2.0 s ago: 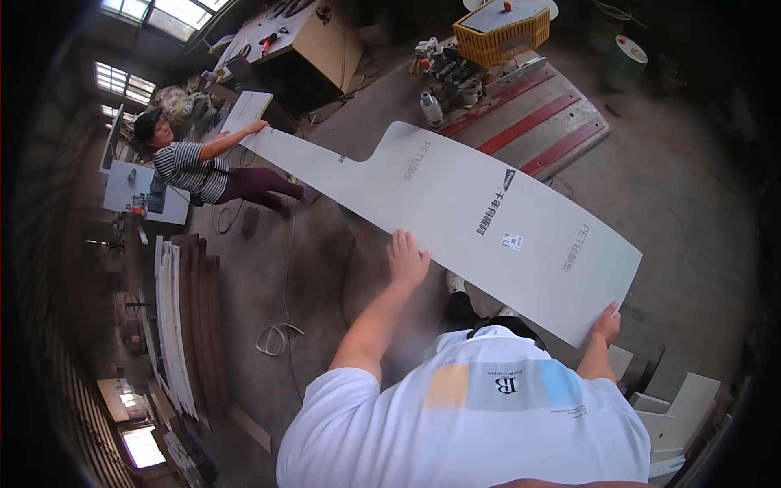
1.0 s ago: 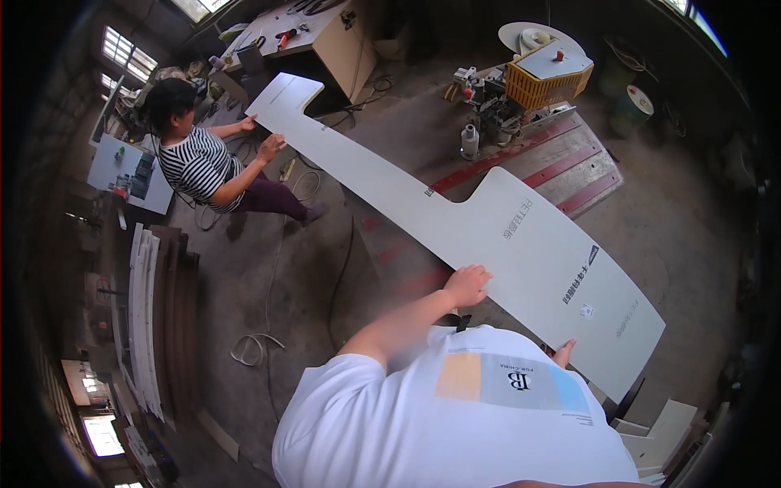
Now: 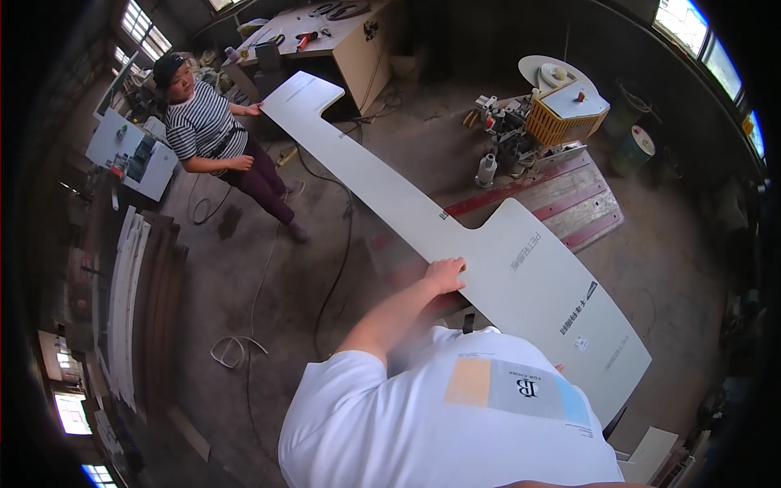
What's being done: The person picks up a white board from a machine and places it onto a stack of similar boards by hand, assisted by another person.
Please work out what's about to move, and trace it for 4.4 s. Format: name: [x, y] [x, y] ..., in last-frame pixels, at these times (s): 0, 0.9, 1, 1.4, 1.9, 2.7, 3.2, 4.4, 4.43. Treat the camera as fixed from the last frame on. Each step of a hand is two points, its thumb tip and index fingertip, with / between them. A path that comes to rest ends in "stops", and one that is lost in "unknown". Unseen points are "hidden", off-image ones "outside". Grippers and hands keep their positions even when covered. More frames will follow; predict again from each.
long white board with U-shaped cutout: [378, 183] [421, 213] [423, 213] [437, 208] [445, 207] [460, 235] [497, 237] [492, 244] [491, 242]
left hand: [462, 284]/[460, 269] [521, 315]/[520, 300] [518, 305]/[516, 289] [488, 273]/[487, 252] [483, 250]/[491, 207] [521, 271]/[521, 228] [511, 272]/[521, 231] [517, 283]/[521, 255] [517, 282]/[521, 255]

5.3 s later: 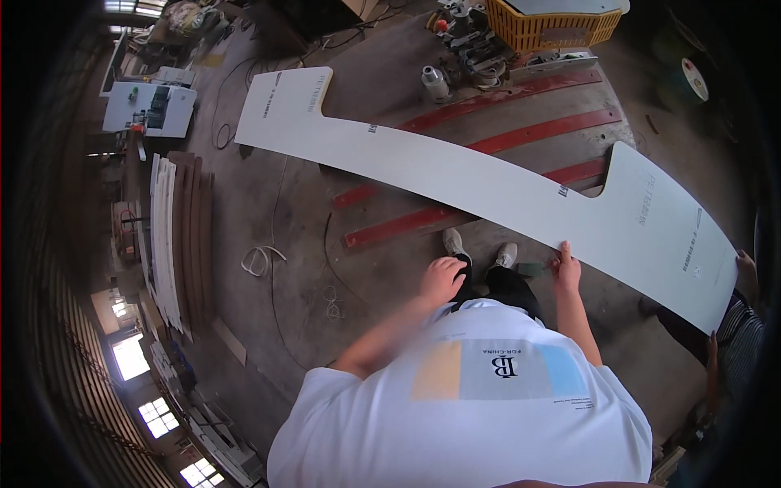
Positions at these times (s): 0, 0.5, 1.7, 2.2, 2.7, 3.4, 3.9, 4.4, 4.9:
long white board with U-shaped cutout: [464, 178] [533, 217] [569, 247] [619, 267] [654, 281] [656, 262] [658, 265] [665, 267] [680, 262]
left hand: [464, 275]/[464, 264] [385, 202]/[383, 207] [299, 169]/[284, 163] [336, 180]/[315, 170] [381, 193]/[356, 178] [429, 180]/[418, 160] [449, 165]/[447, 137] [450, 161]/[449, 137] [440, 157]/[438, 137]
right hand: [567, 239]/[560, 250] [615, 273]/[606, 273] [566, 265]/[556, 270] [552, 273]/[543, 288] [537, 273]/[532, 276] [580, 240]/[573, 241] [596, 244]/[592, 244] [594, 244]/[587, 248] [637, 269]/[629, 262]

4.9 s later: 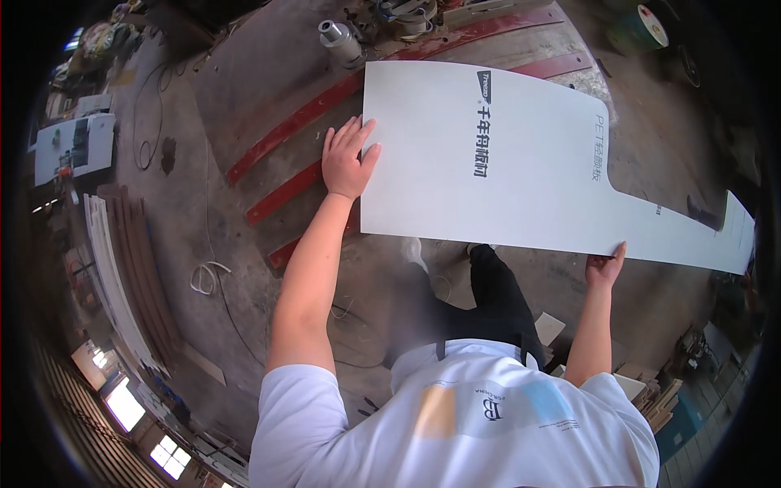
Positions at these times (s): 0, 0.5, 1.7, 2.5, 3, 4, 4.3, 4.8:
long white board with U-shaped cutout: [681, 240] [675, 239] [676, 236] [682, 234] [677, 237] [675, 232] [674, 230] [671, 226]
left hand: [380, 144]/[374, 119] [388, 140]/[382, 113] [408, 144]/[384, 108] unknown
right hand: [623, 240]/[612, 232] [632, 234]/[623, 222] [631, 233]/[622, 221] [632, 232]/[623, 220] [629, 231]/[620, 219] [620, 224]/[608, 215] stops

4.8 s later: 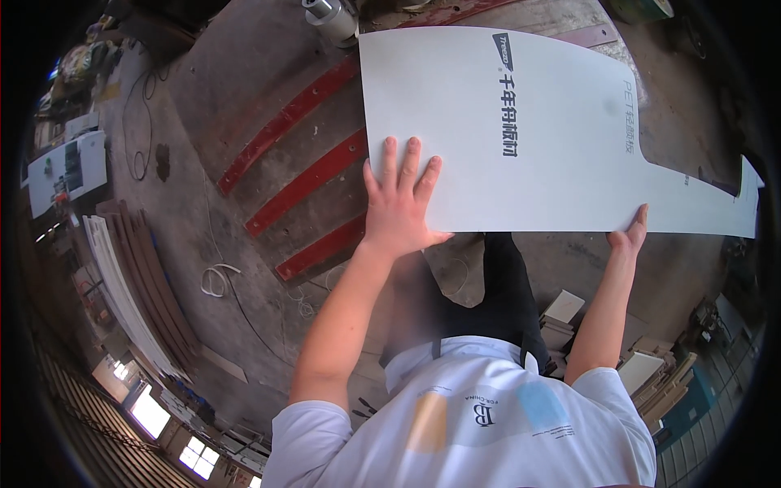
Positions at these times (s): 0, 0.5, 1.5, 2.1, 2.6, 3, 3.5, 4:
long white board with U-shaped cutout: [702, 210] [706, 206] [719, 185] [717, 194] [719, 198] [716, 201] [711, 205] [709, 206]
left hand: [446, 229]/[438, 157] [445, 230]/[433, 159] [437, 121]/[394, 68] unknown
right hand: [646, 202]/[636, 193] [646, 205]/[634, 194] [642, 210]/[628, 196] [641, 209]/[620, 198] [638, 207]/[622, 194] [637, 208]/[621, 196] [631, 207]/[613, 201] [612, 212]/[596, 222]

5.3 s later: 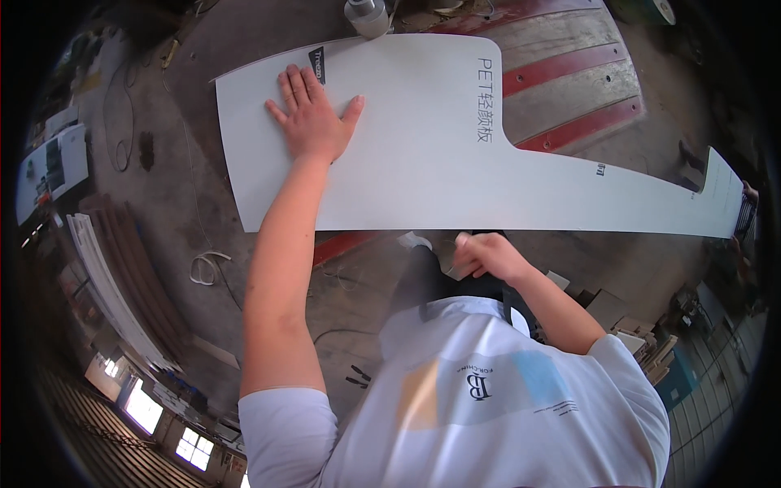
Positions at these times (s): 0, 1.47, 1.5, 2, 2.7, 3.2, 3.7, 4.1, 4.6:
long white board with U-shaped cutout: [643, 205] [632, 199] [632, 199] [637, 200] [637, 200] [633, 203] [624, 206] stops
left hand: [358, 98]/[305, 67] [411, 213]/[387, 164] [408, 217]/[386, 167] [396, 224]/[373, 175] [396, 227]/[373, 182] [400, 223]/[382, 176] [399, 221]/[385, 174] stops
right hand: [467, 227]/[463, 236] [441, 128]/[468, 77] [441, 128]/[468, 77] [438, 129]/[463, 78] [435, 128]/[459, 77] [436, 124]/[460, 72] [506, 208]/[522, 147] [525, 212]/[541, 157] [528, 207]/[544, 154]

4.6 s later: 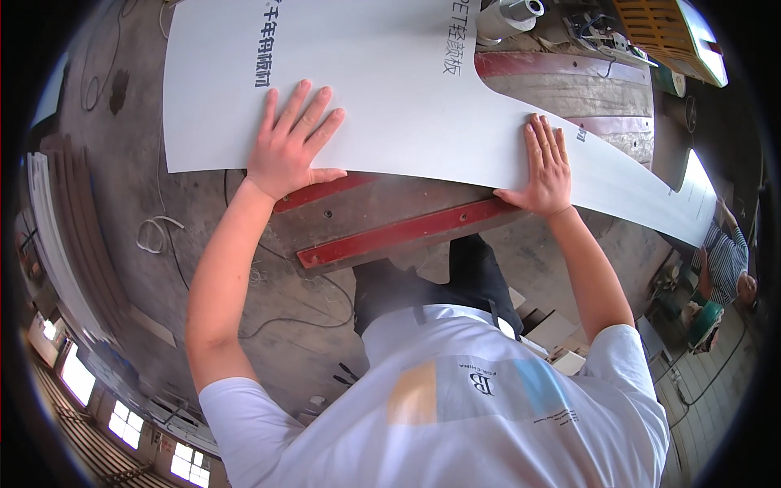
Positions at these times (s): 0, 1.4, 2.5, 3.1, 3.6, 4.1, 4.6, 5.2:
long white board with U-shaped cutout: [620, 184] [622, 195] [609, 220] [602, 221] [589, 213] [582, 216] [570, 207] [566, 202]
left hand: [347, 167]/[342, 107] [348, 166]/[347, 105] [329, 105]/[342, 39] [481, 112]/[485, 92] [452, 91]/[462, 65] [428, 73]/[448, 48] [400, 54]/[408, 29] [535, 168]/[546, 146]

